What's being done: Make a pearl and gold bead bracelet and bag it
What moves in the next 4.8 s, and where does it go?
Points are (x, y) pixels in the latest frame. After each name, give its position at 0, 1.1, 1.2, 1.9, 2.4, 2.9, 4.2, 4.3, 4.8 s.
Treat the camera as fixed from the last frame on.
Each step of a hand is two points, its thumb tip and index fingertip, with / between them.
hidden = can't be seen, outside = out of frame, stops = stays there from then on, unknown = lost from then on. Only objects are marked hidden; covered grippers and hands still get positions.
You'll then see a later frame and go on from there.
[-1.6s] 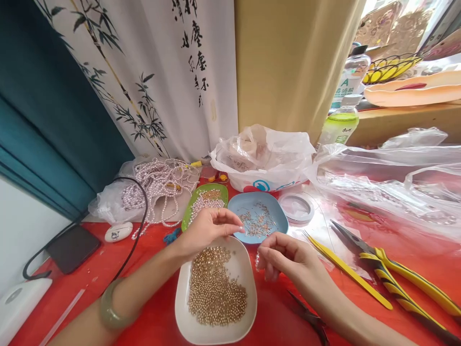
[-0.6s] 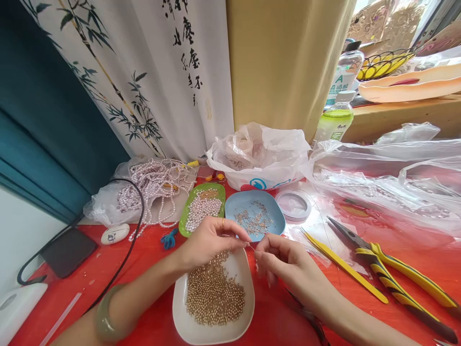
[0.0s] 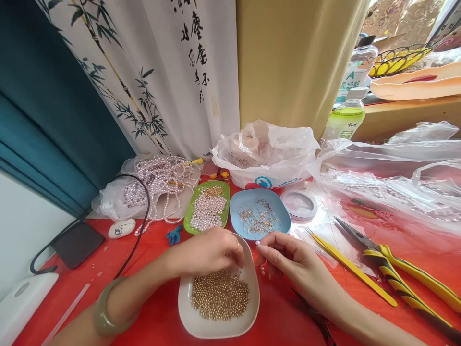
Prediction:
left hand: (237, 264)/(245, 274) (248, 240)/(245, 236) (249, 240)/(245, 237) (250, 240)/(247, 237) (243, 238)/(246, 226) (210, 207)/(213, 206) (215, 220)/(218, 219) (213, 219)/(217, 220) (211, 214)/(214, 217)
right hand: (258, 245)/(260, 260) (256, 250)/(264, 267) (258, 250)/(265, 268) (260, 257)/(266, 270) (256, 250)/(261, 266) stops

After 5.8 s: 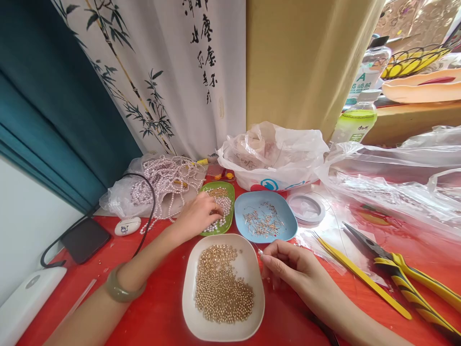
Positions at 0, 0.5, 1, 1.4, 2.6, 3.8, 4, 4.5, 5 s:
pearl and gold bead strand on wire: (266, 274) (266, 275) (267, 273) (272, 261) (273, 261) (276, 261) (283, 258) (290, 266) (284, 273)
pale pink pearl bead: hidden hidden hidden (267, 263) (267, 263) (267, 263) (267, 263) (267, 252) (268, 242)
left hand: (221, 214)/(222, 219) (229, 214)/(230, 216) (229, 212)/(230, 213) (218, 190)/(219, 191) unknown
right hand: (260, 254)/(266, 270) (260, 253)/(264, 271) (264, 249)/(269, 265) (278, 233)/(282, 248) (275, 237)/(278, 251) (283, 229)/(289, 248) (291, 222)/(296, 240) (291, 226)/(290, 239) (279, 245)/(285, 261)

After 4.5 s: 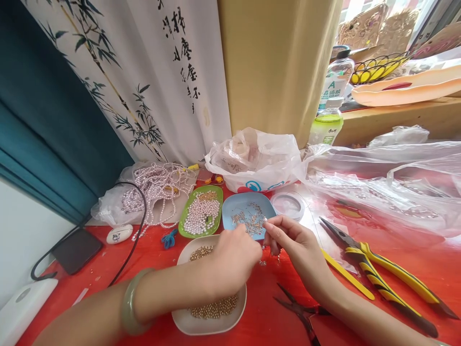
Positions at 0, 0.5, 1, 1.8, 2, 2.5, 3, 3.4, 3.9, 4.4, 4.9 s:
pearl and gold bead strand on wire: (265, 258) (259, 264) (257, 271) (256, 273) (255, 272) (254, 264) (253, 269) (255, 258) (251, 262) (250, 263) (245, 273)
pale pink pearl bead: (247, 248) (247, 238) (243, 234) (244, 243) (245, 244) (248, 252) hidden hidden hidden hidden hidden
left hand: (244, 255)/(246, 268) (247, 239)/(244, 237) (241, 234)/(239, 231) (245, 243)/(244, 236) (245, 241)/(243, 239) (239, 233)/(236, 237) (235, 229)/(232, 231) (248, 241)/(258, 237) (222, 250)/(228, 254) (220, 266)/(226, 273) (233, 243)/(233, 242)
right hand: (265, 222)/(267, 234) (255, 239)/(260, 254) (251, 251)/(258, 266) (248, 249)/(254, 265) (246, 248)/(250, 262) (256, 234)/(254, 245) (241, 249)/(240, 259) (254, 224)/(252, 235) (250, 229)/(252, 240) (249, 232)/(253, 243) (244, 245)/(247, 260)

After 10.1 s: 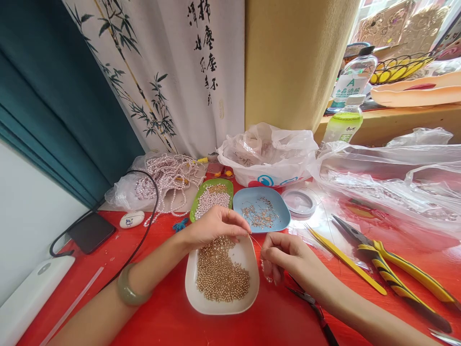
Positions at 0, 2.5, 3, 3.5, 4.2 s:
pearl and gold bead strand on wire: (267, 274) hidden (280, 234) (271, 250) (279, 258)

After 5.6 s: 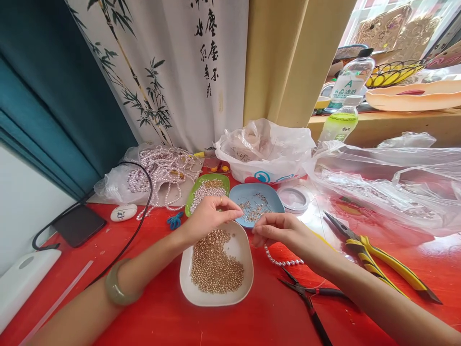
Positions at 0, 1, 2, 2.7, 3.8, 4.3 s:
pearl and gold bead strand on wire: (278, 261) (271, 260) (277, 267) (276, 269) stops
left hand: (244, 214)/(243, 217) (205, 204)/(209, 204) (244, 215)/(241, 213) (247, 221)/(243, 217) stops
right hand: (255, 228)/(256, 239) (256, 222)/(260, 234) (261, 237)/(263, 245) (261, 240)/(262, 246) (256, 234)/(259, 246) (258, 238)/(258, 246)

